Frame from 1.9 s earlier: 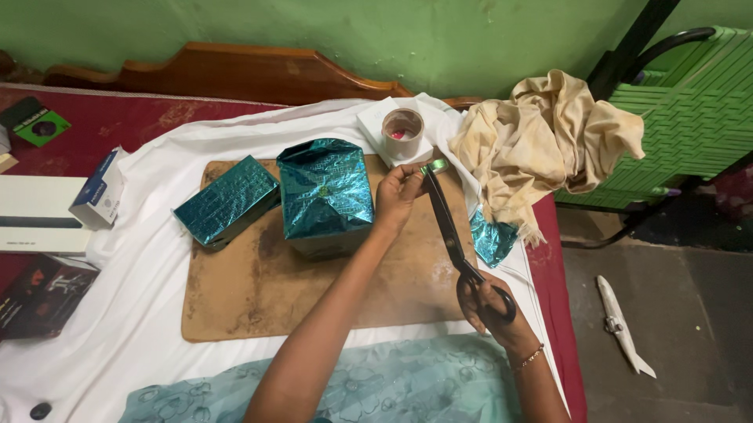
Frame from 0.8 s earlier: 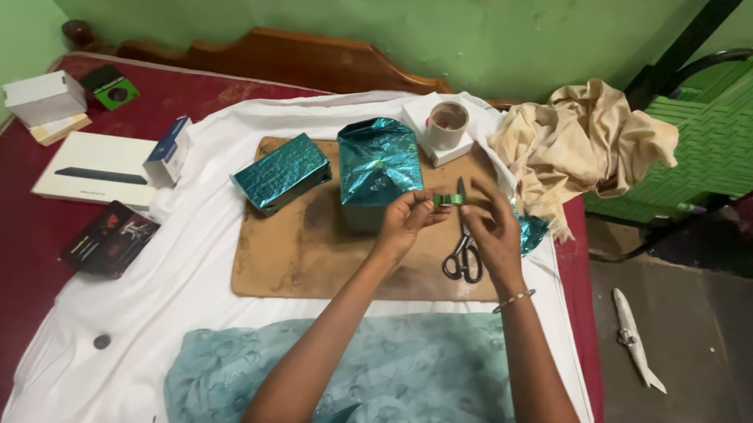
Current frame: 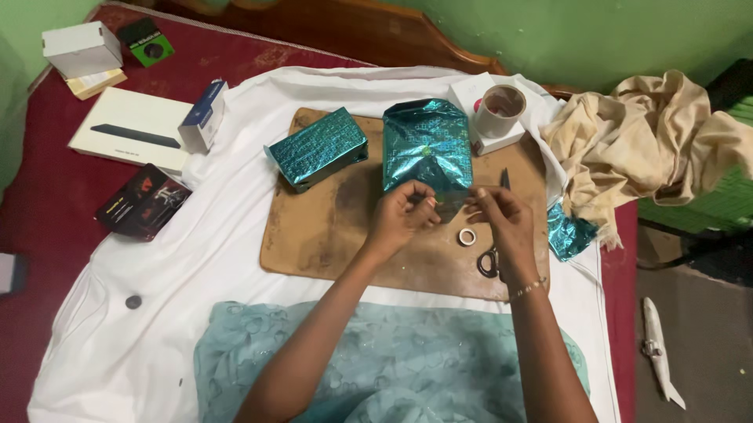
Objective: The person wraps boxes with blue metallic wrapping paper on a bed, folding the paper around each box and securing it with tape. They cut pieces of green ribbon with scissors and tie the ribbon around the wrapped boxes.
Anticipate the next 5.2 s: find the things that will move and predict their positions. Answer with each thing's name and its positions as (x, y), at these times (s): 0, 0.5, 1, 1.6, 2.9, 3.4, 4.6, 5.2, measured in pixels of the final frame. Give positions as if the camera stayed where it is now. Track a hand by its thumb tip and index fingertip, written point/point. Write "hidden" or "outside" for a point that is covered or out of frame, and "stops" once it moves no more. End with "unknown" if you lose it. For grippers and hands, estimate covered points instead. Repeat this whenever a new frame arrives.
left hand: (432, 201)/(433, 199) (429, 201)/(428, 197) (417, 167)/(407, 147) (421, 154)/(412, 153) (454, 203)/(427, 157) (454, 202)/(428, 155) (415, 166)/(421, 154) (410, 213)/(411, 210)
right hand: (480, 197)/(473, 194) (441, 198)/(438, 198) (460, 170)/(457, 171) (439, 148)/(440, 151) (443, 139)/(443, 143) (430, 142)/(432, 147) (458, 151)/(458, 151) (448, 145)/(449, 146)

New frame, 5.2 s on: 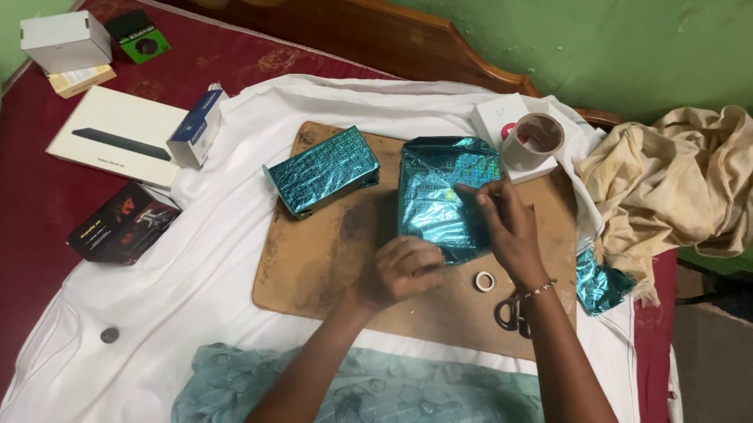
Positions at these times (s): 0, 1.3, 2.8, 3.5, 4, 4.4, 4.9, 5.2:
left hand: (436, 278)/(438, 276) (452, 222)/(453, 212) (431, 237)/(424, 221) (434, 222)/(431, 215) (438, 218)/(433, 202) (444, 212)/(438, 198) (456, 244)/(449, 210) (478, 250)/(453, 205)
right hand: (483, 197)/(484, 197) (491, 184)/(488, 188) (480, 204)/(481, 202) (488, 216)/(492, 213) (467, 224)/(468, 222) (472, 219)/(475, 217) (473, 188)/(477, 190) (462, 187)/(465, 185)

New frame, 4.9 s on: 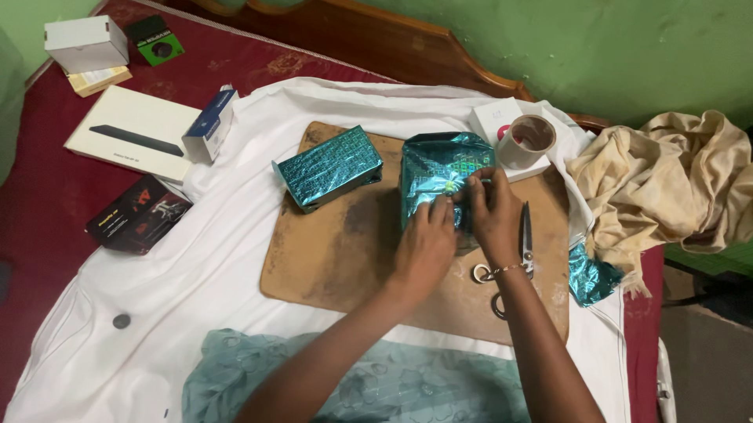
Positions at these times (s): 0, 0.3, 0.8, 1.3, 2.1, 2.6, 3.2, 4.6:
small green tape roll: (481, 274) (481, 274) (481, 274) (481, 274) (481, 274) (481, 274) (481, 274) (493, 189)
left hand: (455, 234)/(448, 202) (476, 239)/(452, 197) (478, 240)/(452, 196) (477, 240)/(453, 198) (420, 191)/(415, 174) (425, 156)/(434, 148) (430, 180)/(446, 175) (442, 193)/(443, 181)
right hand: (471, 180)/(474, 182) (460, 180)/(463, 179) (452, 187)/(456, 181) (451, 189)/(456, 181) (475, 167)/(484, 160) (478, 160)/(471, 144) (478, 179)/(469, 168) (486, 205)/(499, 174)

